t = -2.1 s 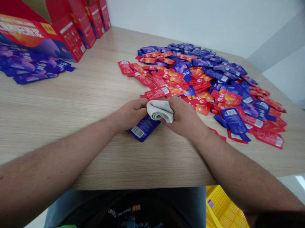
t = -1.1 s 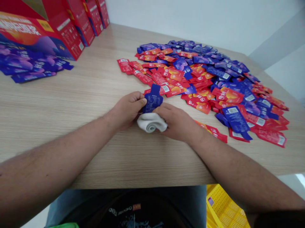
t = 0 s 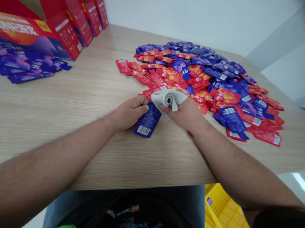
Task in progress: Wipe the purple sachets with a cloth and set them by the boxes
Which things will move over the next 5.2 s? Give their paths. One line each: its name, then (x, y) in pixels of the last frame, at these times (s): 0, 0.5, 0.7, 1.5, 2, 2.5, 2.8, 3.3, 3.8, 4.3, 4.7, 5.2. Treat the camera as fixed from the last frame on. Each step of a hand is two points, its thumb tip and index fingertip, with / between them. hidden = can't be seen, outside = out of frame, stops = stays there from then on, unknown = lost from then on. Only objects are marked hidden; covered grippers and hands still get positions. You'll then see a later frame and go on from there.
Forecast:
rolled white cloth: (168, 99) (166, 103) (157, 114) (162, 110) (172, 96) (159, 108) (150, 122) (153, 117) (165, 102) (174, 97) (171, 99) (155, 111)
purple sachet: (149, 119) (150, 116) (150, 113) (148, 106) (150, 121) (147, 124) (151, 106) (147, 107) (147, 119) (122, 97) hidden hidden
left hand: (152, 108)/(147, 110) (152, 107)/(146, 109) (153, 106)/(147, 107) (146, 101)/(141, 101) (152, 111)/(146, 113) (153, 107)/(150, 110) (149, 105)/(145, 106) (145, 102)/(142, 102) (151, 107)/(146, 107) (114, 87)/(110, 94) outside (100, 82)/(103, 81)
right hand: (159, 107)/(158, 99) (157, 112)/(156, 104) (156, 118)/(156, 111) (156, 119)/(155, 113) (161, 104)/(161, 96) (159, 109)/(159, 101) (153, 123)/(153, 116) (153, 123)/(152, 118) (160, 108)/(160, 99) (166, 100)/(167, 98) (164, 102)/(163, 98) (156, 116)/(153, 110)

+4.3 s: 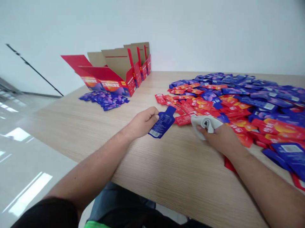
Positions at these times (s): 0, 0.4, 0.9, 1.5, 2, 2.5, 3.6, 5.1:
rolled white cloth: (205, 125) (202, 126) (186, 135) (178, 138) (177, 139) (181, 137) (211, 119) (189, 136)
purple sachet: (222, 118) (222, 118) (222, 118) (222, 118) (226, 116) (218, 102) (184, 132) (183, 136)
left hand: (158, 117)/(155, 121) (107, 94)/(109, 94) (147, 112)/(148, 110) (216, 122)/(212, 121) (216, 117)/(213, 118) (199, 103)/(200, 103) (181, 130)/(178, 127) (182, 133)/(178, 132)
right hand: (197, 126)/(197, 125) (195, 128)/(194, 125) (187, 140)/(184, 135) (181, 143)/(179, 133) (179, 142)/(178, 133) (182, 143)/(183, 138) (202, 123)/(200, 116) (189, 138)/(187, 131)

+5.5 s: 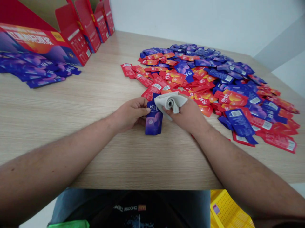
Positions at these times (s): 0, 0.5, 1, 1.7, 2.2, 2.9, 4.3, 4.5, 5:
rolled white cloth: (170, 103) (160, 115) (154, 127) (155, 125) (155, 125) (158, 117) (160, 118) (169, 106) (151, 139)
purple sachet: (154, 116) (153, 116) (153, 111) (152, 108) (152, 109) (153, 116) (152, 118) (152, 118) (152, 114)
right hand: (162, 113)/(161, 106) (161, 118)/(159, 110) (158, 125)/(156, 119) (158, 127)/(156, 121) (158, 126)/(156, 118) (160, 119)/(158, 110) (159, 122)/(157, 114) (160, 117)/(159, 109) (157, 133)/(153, 127)

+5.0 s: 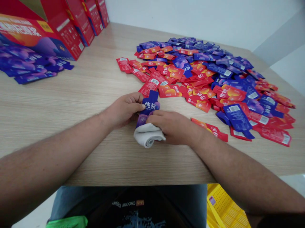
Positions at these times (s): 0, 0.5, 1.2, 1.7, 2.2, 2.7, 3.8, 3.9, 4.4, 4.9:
rolled white cloth: (149, 136) (174, 96) (164, 102) (165, 103) (158, 111) (161, 107) (151, 124) (161, 107) (161, 105) (159, 108)
purple sachet: (149, 110) (151, 101) (154, 107) (155, 111) (154, 114) (157, 113) (153, 104) (151, 106) (154, 108) (156, 104)
left hand: (147, 109)/(142, 105) (149, 100)/(143, 99) (154, 110)/(152, 106) (154, 112)/(150, 113) (155, 113)/(151, 113) (155, 118)/(156, 113) (151, 106)/(144, 105) (150, 105)/(144, 104) (154, 117)/(152, 108) (153, 117)/(150, 109)
right hand: (154, 129)/(150, 123) (167, 98)/(161, 91) (154, 108)/(154, 103) (157, 112)/(157, 104) (156, 114)/(154, 104) (157, 113)/(155, 104) (155, 121)/(153, 114) (156, 116)/(155, 109) (158, 111)/(158, 104) (155, 114)/(155, 108)

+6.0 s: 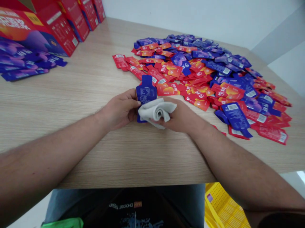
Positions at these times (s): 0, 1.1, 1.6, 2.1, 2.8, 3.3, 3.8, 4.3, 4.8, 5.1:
rolled white cloth: (157, 112) (173, 89) (167, 101) (159, 108) (147, 119) (142, 119) (140, 120) (146, 119) (154, 112) (157, 114)
purple sachet: (146, 98) (147, 113) (42, 64) hidden hidden hidden hidden hidden hidden hidden
purple sachet: (179, 59) (179, 59) (179, 59) (179, 59) (179, 59) (174, 60) (167, 62) (158, 65) (145, 99) (148, 110)
left hand: (145, 105)/(148, 96) (143, 119)/(149, 112) (29, 70)/(22, 68) (9, 56)/(16, 52) (153, 83)/(155, 82) (183, 58)/(186, 60) (185, 56)/(183, 60) (153, 66)/(145, 70) (141, 97)/(137, 103) (150, 104)/(144, 107)
right hand: (153, 117)/(150, 109) (167, 94)/(167, 87) (161, 103)/(159, 97) unknown

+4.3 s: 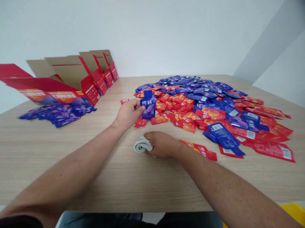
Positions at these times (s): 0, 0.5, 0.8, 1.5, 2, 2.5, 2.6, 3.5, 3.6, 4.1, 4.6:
rolled white cloth: (143, 146) (148, 139) (150, 141) (146, 149) (150, 137) (150, 139) (151, 134) (151, 134) (147, 145) (151, 134) (148, 141)
purple sachet: (148, 106) (141, 129) (144, 138) (143, 134) (142, 137) stops
left hand: (144, 107)/(139, 110) (138, 128)/(135, 133) (143, 133)/(140, 136) (142, 132)/(137, 135) stops
right hand: (144, 151)/(145, 146) (150, 146)/(147, 140) (151, 142)/(147, 138) (151, 145)/(147, 141) (151, 142)/(147, 137) stops

